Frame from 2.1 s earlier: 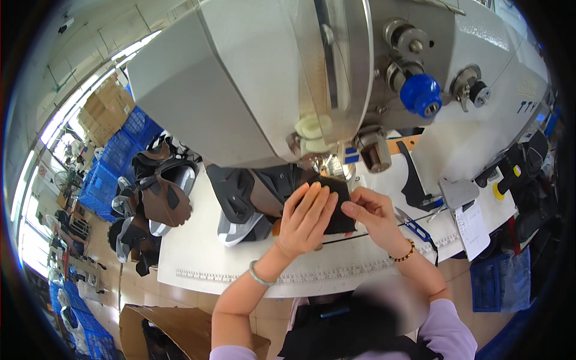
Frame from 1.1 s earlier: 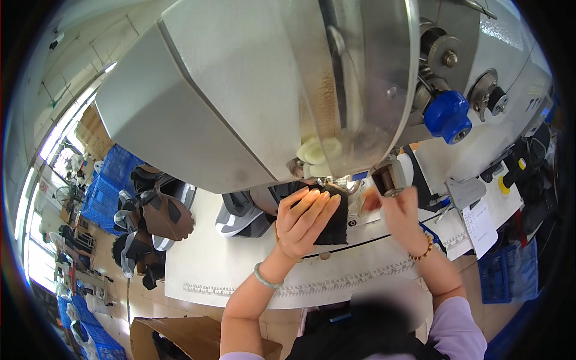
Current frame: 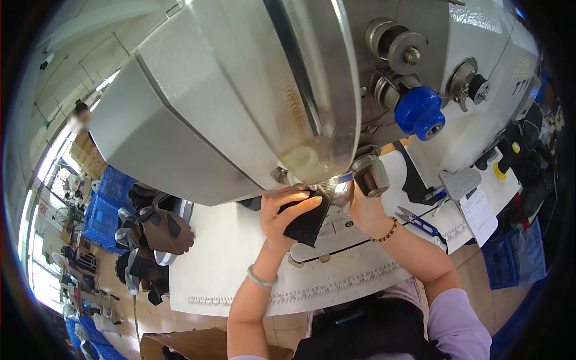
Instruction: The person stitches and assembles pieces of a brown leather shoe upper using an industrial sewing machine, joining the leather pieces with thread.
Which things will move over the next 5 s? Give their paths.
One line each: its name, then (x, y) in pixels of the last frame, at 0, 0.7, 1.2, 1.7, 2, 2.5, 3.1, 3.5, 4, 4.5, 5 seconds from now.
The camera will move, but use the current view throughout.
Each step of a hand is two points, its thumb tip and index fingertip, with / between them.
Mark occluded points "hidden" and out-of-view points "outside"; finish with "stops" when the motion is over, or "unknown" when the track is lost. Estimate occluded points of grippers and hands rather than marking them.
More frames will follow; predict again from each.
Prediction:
brown and black leather boot upper: (304, 221) (305, 204) (304, 208) (295, 207) (297, 204) (302, 211) (299, 212) (299, 213) (247, 226) (243, 227) (246, 223)
left hand: (316, 213)/(315, 200) (314, 211)/(323, 198) (306, 213)/(322, 200) (301, 209)/(315, 199) (302, 205)/(311, 195) (309, 203)/(307, 193) (292, 215)/(300, 192) (286, 220)/(300, 194) (288, 231)/(305, 203) (292, 227)/(312, 214) (307, 224)/(316, 220)
right hand: (347, 161)/(342, 169) (372, 172)/(370, 159) (359, 185)/(349, 172) (360, 184)/(348, 174) (360, 184)/(348, 173) (355, 176)/(345, 171) (349, 162)/(349, 174) (345, 167)/(342, 166) (328, 220)/(315, 219) (331, 221)/(320, 222) (329, 214)/(325, 224)

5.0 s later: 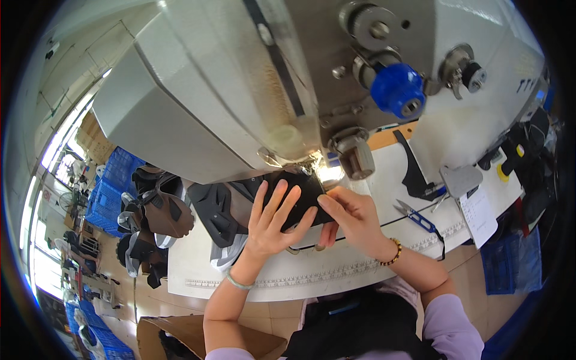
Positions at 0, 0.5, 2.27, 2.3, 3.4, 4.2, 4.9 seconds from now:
brown and black leather boot upper: (243, 205) (243, 205) (280, 273) (278, 273) (283, 265) (295, 263) (290, 265)
left hand: (304, 210)/(312, 206) (304, 205)/(310, 199) (294, 216)/(293, 193) (291, 216)/(287, 193) (312, 194)/(290, 169) (304, 200)/(286, 172) (302, 199)/(284, 167)
right hand: (325, 200)/(321, 210) (323, 196)/(321, 206) (289, 262)/(297, 258) (290, 260)/(300, 258) (310, 241)/(328, 250) (333, 222)/(324, 230) (322, 223)/(327, 237)

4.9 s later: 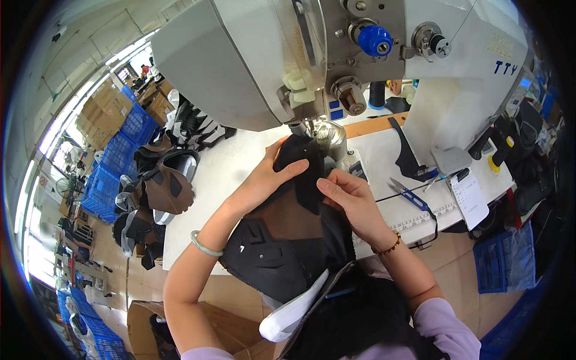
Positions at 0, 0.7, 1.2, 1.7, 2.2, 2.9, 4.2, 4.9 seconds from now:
brown and black leather boot upper: (290, 227) (299, 225) (298, 216) (297, 216) (296, 217) (289, 206) (304, 205) (345, 206)
left hand: (303, 163)/(287, 139) (305, 169)/(274, 153) (302, 160)/(275, 146) (303, 168)/(274, 143) (303, 180)/(274, 144) (298, 163)/(276, 149) (299, 157)/(277, 152) (320, 216)/(293, 155)
right hand: (321, 182)/(326, 197) (329, 186)/(335, 199) (326, 176)/(334, 190) (323, 166)/(328, 176) (324, 166)/(329, 175) (320, 151)/(326, 159) (337, 163)/(345, 173) (345, 149)/(351, 158)

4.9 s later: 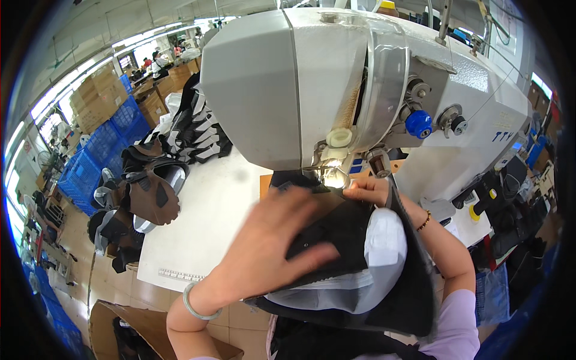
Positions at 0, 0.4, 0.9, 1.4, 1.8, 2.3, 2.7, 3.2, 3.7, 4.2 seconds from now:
brown and black leather boot upper: (342, 247) (360, 243) (366, 243) (354, 242) (344, 246) (329, 251) (316, 253) (312, 249) (308, 246) (307, 245)
left hand: (326, 257)/(304, 197) (347, 283)/(353, 222) (352, 282)/(353, 220) (332, 274)/(349, 215) (317, 267)/(336, 222) (313, 256)/(331, 224) (309, 250)/(324, 227) (299, 246)/(317, 225) (292, 239)/(317, 220) (292, 240)/(316, 219)
right hand: (345, 193)/(348, 202) (348, 183)/(352, 180) (349, 190)/(346, 194) (351, 193)/(345, 194) (352, 194)/(345, 194) (349, 198)/(344, 195) (344, 196)/(343, 197) (342, 198)/(343, 203) (341, 198)/(340, 198) (340, 198)/(338, 199)

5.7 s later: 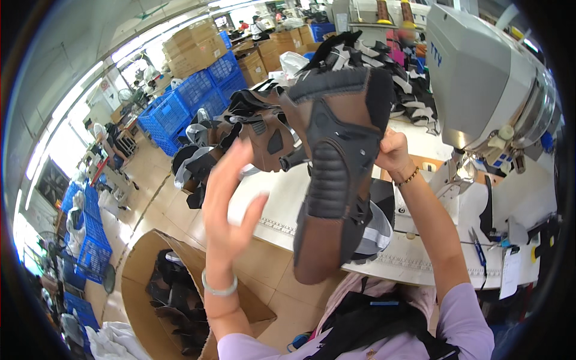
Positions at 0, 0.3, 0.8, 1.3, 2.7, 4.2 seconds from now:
brown and black leather boot upper: (337, 166) (348, 175) (336, 140) (339, 198) (326, 164) (295, 214)
left hand: (266, 198)/(258, 156) (289, 105)/(293, 104) (276, 76)/(294, 93) (338, 280)/(329, 265) (336, 222)/(344, 203) (287, 264)/(309, 240)
right hand: (379, 148)/(355, 123) (380, 128)/(353, 118) (355, 78)/(327, 78) (408, 162)/(394, 199) (382, 195)/(376, 194) (376, 246)/(352, 233)

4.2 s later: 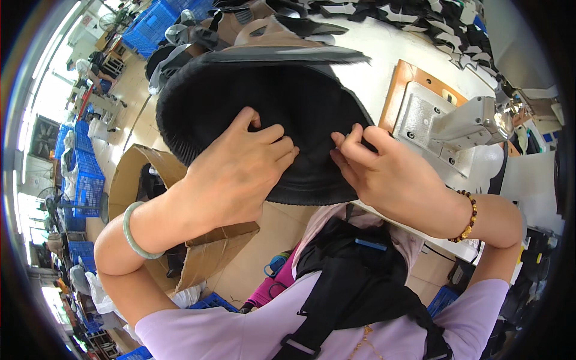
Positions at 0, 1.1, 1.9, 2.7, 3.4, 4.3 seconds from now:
brown and black leather boot upper: (270, 112) (262, 49) (305, 41) (330, 65) (345, 67) (283, 70)
left hand: (254, 184)/(287, 151) (252, 130)/(300, 117) (260, 71)/(261, 43) outside (236, 38)/outside (278, 52)/(266, 57)
right hand: (379, 176)/(348, 151) (330, 54)/(331, 53) (376, 77)/(379, 63) outside outside (411, 15)/(389, 2)

